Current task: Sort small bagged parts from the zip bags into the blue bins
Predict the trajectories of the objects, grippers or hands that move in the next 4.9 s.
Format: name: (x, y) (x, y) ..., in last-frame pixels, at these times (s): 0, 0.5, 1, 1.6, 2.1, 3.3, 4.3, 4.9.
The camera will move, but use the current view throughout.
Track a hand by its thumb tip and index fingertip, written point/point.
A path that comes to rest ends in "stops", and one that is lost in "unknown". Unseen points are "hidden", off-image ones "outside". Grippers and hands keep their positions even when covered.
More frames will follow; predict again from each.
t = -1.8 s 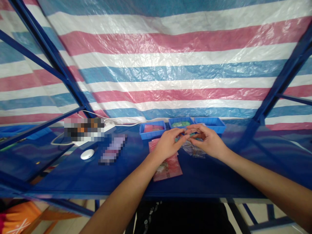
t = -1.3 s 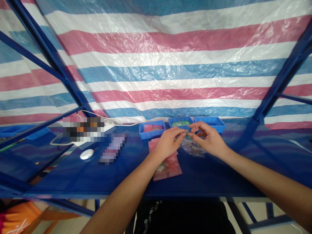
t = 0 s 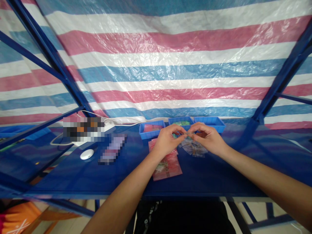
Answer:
small clear zip bag of parts: (187, 135) (187, 135) (186, 134) (187, 132) (187, 130) (199, 125) (201, 123) (201, 123)
left hand: (187, 136)/(187, 134) (184, 135)/(188, 135) (182, 134)/(188, 132) (184, 135)/(186, 130) (182, 134)/(186, 133) (180, 130)/(182, 127) (186, 136)/(188, 130) (186, 135)/(187, 137)
right hand: (191, 136)/(189, 134) (191, 135)/(190, 133) (192, 133)/(188, 130) (190, 136)/(189, 130) (194, 134)/(189, 133) (196, 130)/(196, 126) (192, 137)/(186, 136) (190, 137)/(187, 133)

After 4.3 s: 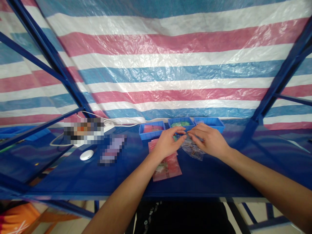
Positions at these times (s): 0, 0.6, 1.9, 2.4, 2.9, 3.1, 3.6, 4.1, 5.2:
left hand: (186, 137)/(187, 130) (185, 136)/(186, 137) (185, 137)/(186, 137) (185, 135)/(186, 135) (187, 137)/(187, 133) (186, 137)/(187, 132) (186, 138)/(187, 131) (185, 137)/(186, 136) (186, 136)/(183, 131)
right hand: (191, 137)/(186, 136) (189, 137)/(186, 134) (188, 139)/(187, 132) (188, 139)/(187, 135) (189, 140)/(190, 141) (189, 139)/(193, 142) (189, 138)/(190, 136) (189, 137)/(189, 135) (190, 136)/(191, 129)

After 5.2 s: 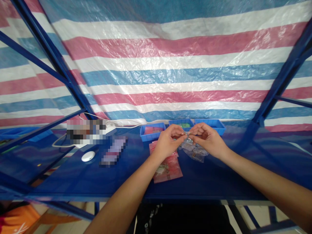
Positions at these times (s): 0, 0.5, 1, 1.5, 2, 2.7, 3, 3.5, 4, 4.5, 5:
small clear zip bag of parts: (187, 136) (188, 135) (186, 135) (188, 137) (187, 133) (186, 132) (185, 132) (195, 126) (201, 126) stops
left hand: (188, 137)/(184, 132) (185, 137)/(188, 136) (182, 135)/(187, 134) (189, 138)/(186, 135) (187, 137)/(187, 138) (187, 136)/(183, 131) (185, 133)/(177, 128) (184, 131)/(175, 122) (182, 130)/(176, 121) (179, 127)/(177, 122) (180, 128)/(178, 122)
right hand: (191, 138)/(192, 131) (192, 137)/(190, 136) (193, 135)/(189, 134) (192, 136)/(187, 135) (191, 137)/(188, 128) (191, 136)/(191, 131) (192, 134)/(194, 129) (196, 131)/(194, 128) (201, 131)/(201, 124) (185, 161)/(179, 154) (180, 176)/(174, 178)

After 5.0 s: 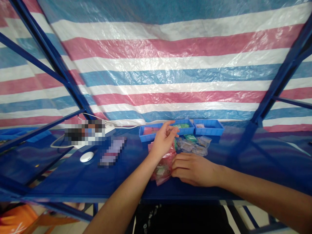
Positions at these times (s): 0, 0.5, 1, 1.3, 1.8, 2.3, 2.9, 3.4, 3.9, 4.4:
pink zip bag with parts: (164, 170) (188, 143) (186, 143) (187, 142) (188, 142) (186, 132) stops
left hand: (178, 128)/(177, 123) (185, 134)/(187, 133) (187, 136)/(186, 135) (185, 135)/(183, 129) (188, 138)/(187, 134) (181, 131)/(180, 130) (184, 134)/(184, 134) (185, 135)/(185, 135) (184, 135)/(182, 130) (184, 135)/(181, 130)
right hand: (179, 176)/(173, 178) (193, 134)/(192, 131) (189, 136)/(190, 131) (191, 135)/(191, 130) (189, 138)/(190, 132) (192, 134)/(193, 128) (192, 133)/(194, 126) (191, 135)/(190, 129) (190, 136)/(189, 132) (191, 133)/(189, 132)

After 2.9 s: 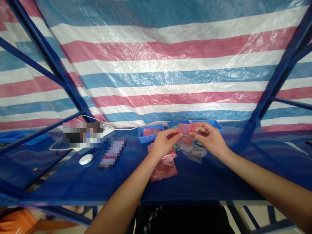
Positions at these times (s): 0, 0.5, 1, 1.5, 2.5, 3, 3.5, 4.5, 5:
pink zip bag with parts: (185, 133) (185, 134) (186, 133) (185, 131) (184, 130) (185, 130) (184, 130) (157, 124) (158, 129)
left hand: (183, 135)/(183, 135) (183, 136)/(184, 136) (183, 136)/(181, 131) (183, 136)/(180, 131) (179, 134)/(181, 131) (180, 134)/(178, 129) (174, 133)/(179, 132) (155, 127)/(159, 122) (151, 133)/(160, 133)
right hand: (191, 134)/(193, 127) (190, 136)/(189, 129) (189, 137)/(187, 133) (190, 134)/(188, 133) (194, 131)/(190, 131) (191, 134)/(192, 127) (193, 133)/(191, 132) (188, 135)/(186, 136) (187, 136)/(186, 138)

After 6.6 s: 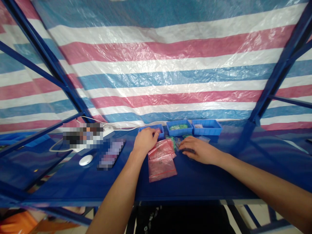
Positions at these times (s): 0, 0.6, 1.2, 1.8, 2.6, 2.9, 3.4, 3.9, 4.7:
small clear zip bag of parts: hidden (182, 144) (183, 143) (183, 138) (184, 140) (185, 141) (185, 139) (184, 140) (199, 125)
left hand: (160, 131)/(158, 134) (163, 136)/(160, 136) (166, 134)/(165, 133) (183, 138)/(183, 133) (183, 138)/(185, 138) (183, 140)/(185, 138) (184, 143)/(185, 136) (183, 145)/(182, 137) (178, 137)/(178, 128)
right hand: (185, 153)/(178, 152) (188, 147)/(178, 145) (187, 140)/(185, 139) (187, 138)/(186, 132) (187, 138)/(185, 135) (187, 138)/(185, 136) (187, 141)/(184, 135) (185, 144)/(182, 138) (204, 124)/(202, 122)

